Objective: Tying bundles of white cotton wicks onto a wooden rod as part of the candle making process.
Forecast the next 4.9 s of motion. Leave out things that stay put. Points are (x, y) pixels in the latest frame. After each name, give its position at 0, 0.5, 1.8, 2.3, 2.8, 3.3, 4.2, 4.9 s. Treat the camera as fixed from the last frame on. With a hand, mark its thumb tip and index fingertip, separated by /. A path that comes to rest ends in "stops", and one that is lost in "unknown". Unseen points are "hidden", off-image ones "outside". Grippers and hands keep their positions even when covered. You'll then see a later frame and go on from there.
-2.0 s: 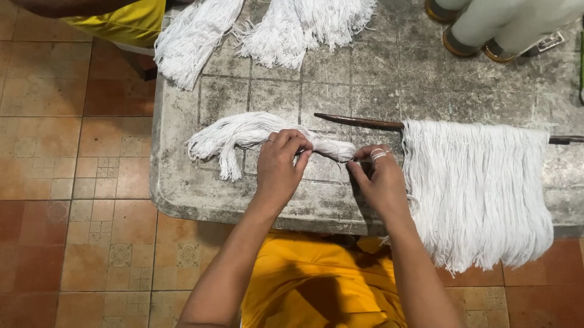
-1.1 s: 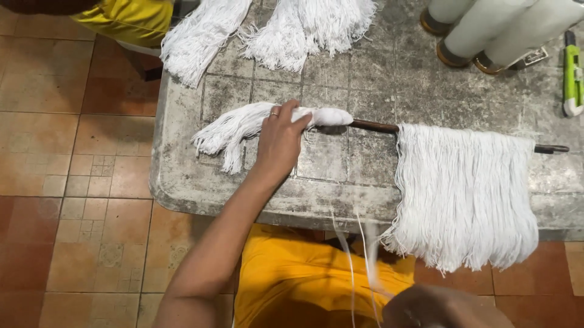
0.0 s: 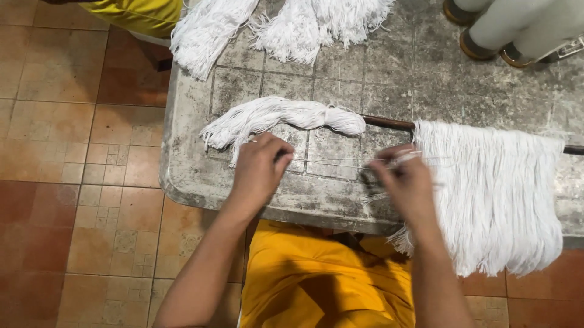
small looped bunch of white wick strands: (392, 166) (375, 178) (381, 173) (381, 173) (383, 173) (448, 168) (403, 180) (394, 179)
left hand: (292, 160)/(292, 155) (313, 173)/(308, 170) (356, 183)/(353, 180) (349, 186)/(345, 184) (350, 188)/(347, 179) (293, 165)/(300, 155) (288, 136)/(283, 129) (364, 193)/(351, 193)
right hand: (368, 165)/(373, 161) (316, 177)/(317, 171) (352, 169)/(350, 176) (357, 171)/(358, 178) (359, 167)/(361, 175) (497, 138)/(504, 149) (389, 189)/(391, 182) (351, 183)/(350, 173)

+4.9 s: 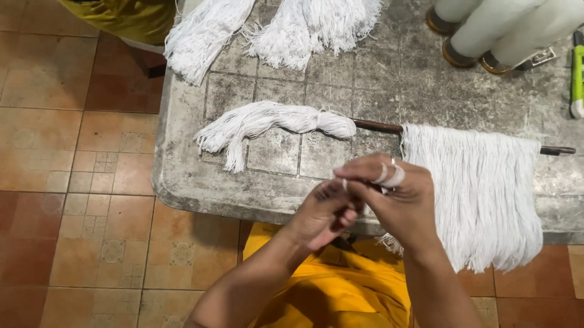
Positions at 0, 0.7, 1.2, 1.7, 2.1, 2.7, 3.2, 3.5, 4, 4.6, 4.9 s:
small looped bunch of white wick strands: (383, 178) (372, 181) (375, 183) (371, 181) (361, 187) (369, 187) (390, 191) (379, 179) (391, 184) (392, 182) (410, 184)
left hand: (356, 192)/(343, 192) (360, 182)/(356, 170) (367, 169)/(363, 170) (366, 172)/(367, 171) (344, 168)/(349, 171) (355, 174)/(355, 179) (361, 199)/(358, 201) (359, 182)/(355, 183) (386, 194)/(377, 181) (390, 200)/(367, 179) (344, 190)/(342, 212)
right hand: (344, 182)/(342, 172) (376, 183)/(379, 178) (371, 179)/(373, 178) (380, 172)/(369, 177) (373, 179)/(364, 179) (371, 177)/(364, 168) (369, 176)/(371, 173) (371, 187)/(373, 185) (414, 168)/(381, 149) (411, 165)/(379, 150) (486, 164)/(452, 163)

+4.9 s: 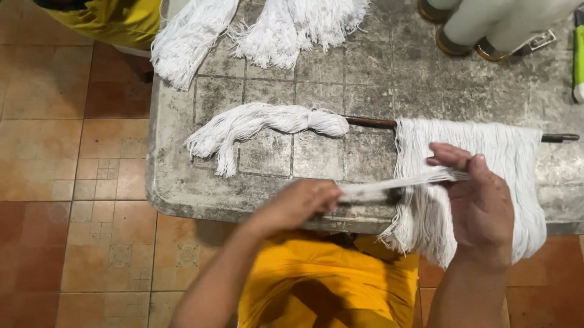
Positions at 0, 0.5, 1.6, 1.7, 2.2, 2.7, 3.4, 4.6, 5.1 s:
small looped bunch of white wick strands: (401, 182) (363, 145) (369, 132) (368, 129) (368, 136) (370, 152) (405, 212) (329, 186) (331, 191)
left hand: (335, 190)/(334, 213) (312, 133)/(313, 121) (309, 139)/(313, 133) (310, 138)/(313, 132) (310, 137)/(314, 131) (312, 141)/(317, 130) (369, 188)/(385, 172) (275, 190)/(267, 196) (285, 196)/(280, 193)
right hand: (480, 159)/(444, 158) (352, 145)/(355, 134) (354, 135)/(351, 128) (352, 131)/(350, 125) (346, 138)/(349, 133) (349, 160)/(352, 160) (385, 183)/(384, 172) (306, 203)/(306, 202) (297, 204)/(308, 199)

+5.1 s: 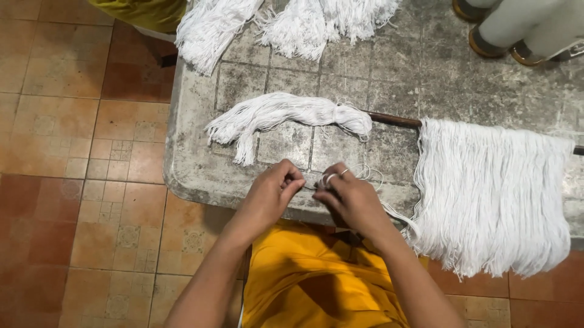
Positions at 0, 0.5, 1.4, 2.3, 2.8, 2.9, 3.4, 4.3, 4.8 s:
small looped bunch of white wick strands: (351, 187) (355, 176) (394, 178) (393, 180) (425, 176) (441, 177) (434, 175) (474, 176) (444, 171)
left hand: (304, 188)/(299, 185) (311, 196)/(308, 177) (354, 167)/(357, 155) (373, 166)/(375, 165) (366, 183)/(379, 178) (328, 174)/(342, 167) (391, 172)/(404, 155) (299, 155)/(300, 147) (357, 151)/(357, 143)
right hand: (315, 197)/(326, 193) (322, 185)/(330, 181) (360, 191)/(359, 183) (366, 188)/(366, 182) (407, 156)/(401, 158) (465, 145)/(464, 148) (422, 151)/(425, 156) (510, 145)/(511, 147) (424, 152)/(427, 136)

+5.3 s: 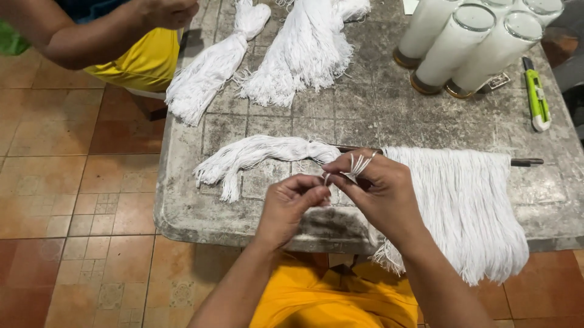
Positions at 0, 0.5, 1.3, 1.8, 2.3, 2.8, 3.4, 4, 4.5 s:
small looped bunch of white wick strands: (356, 169) (350, 193) (363, 197) (358, 207) (349, 210) (350, 209) (361, 201) (382, 196) (382, 201)
left hand: (325, 190)/(323, 187) (347, 191)/(345, 185) (364, 207)/(353, 194) (351, 185)/(356, 182) (344, 182)/(344, 185) (331, 173)/(335, 178) (354, 198)/(353, 197) (371, 199)/(372, 194) (393, 223)/(385, 215)
right hand: (328, 177)/(327, 171) (359, 196)/(362, 190) (359, 184)/(366, 181) (364, 185)/(364, 187) (364, 186)/(358, 192) (368, 189)/(362, 194) (354, 199)/(354, 192) (405, 182)/(373, 157) (404, 179)/(374, 164)

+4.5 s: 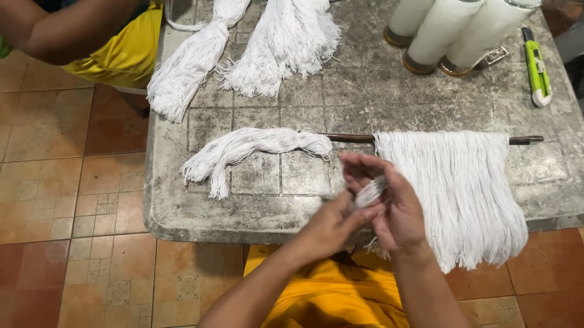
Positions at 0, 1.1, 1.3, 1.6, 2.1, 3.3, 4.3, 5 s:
small looped bunch of white wick strands: (370, 192) (359, 176) (362, 208) (348, 230) (410, 195) (343, 180) (378, 186) (360, 195)
left hand: (380, 215)/(374, 206) (301, 149)/(309, 142) (302, 149)/(309, 135) (324, 156)/(343, 150) (278, 184)/(292, 173) (292, 171)/(297, 163) (322, 180)/(322, 179) (351, 190)/(341, 188)
right hand: (391, 168)/(361, 153) (323, 174)/(327, 175) (332, 228)/(339, 236) (352, 210)/(348, 212) (436, 166)/(436, 166) (314, 185)/(316, 184) (351, 187)/(356, 171) (341, 196)/(338, 184)

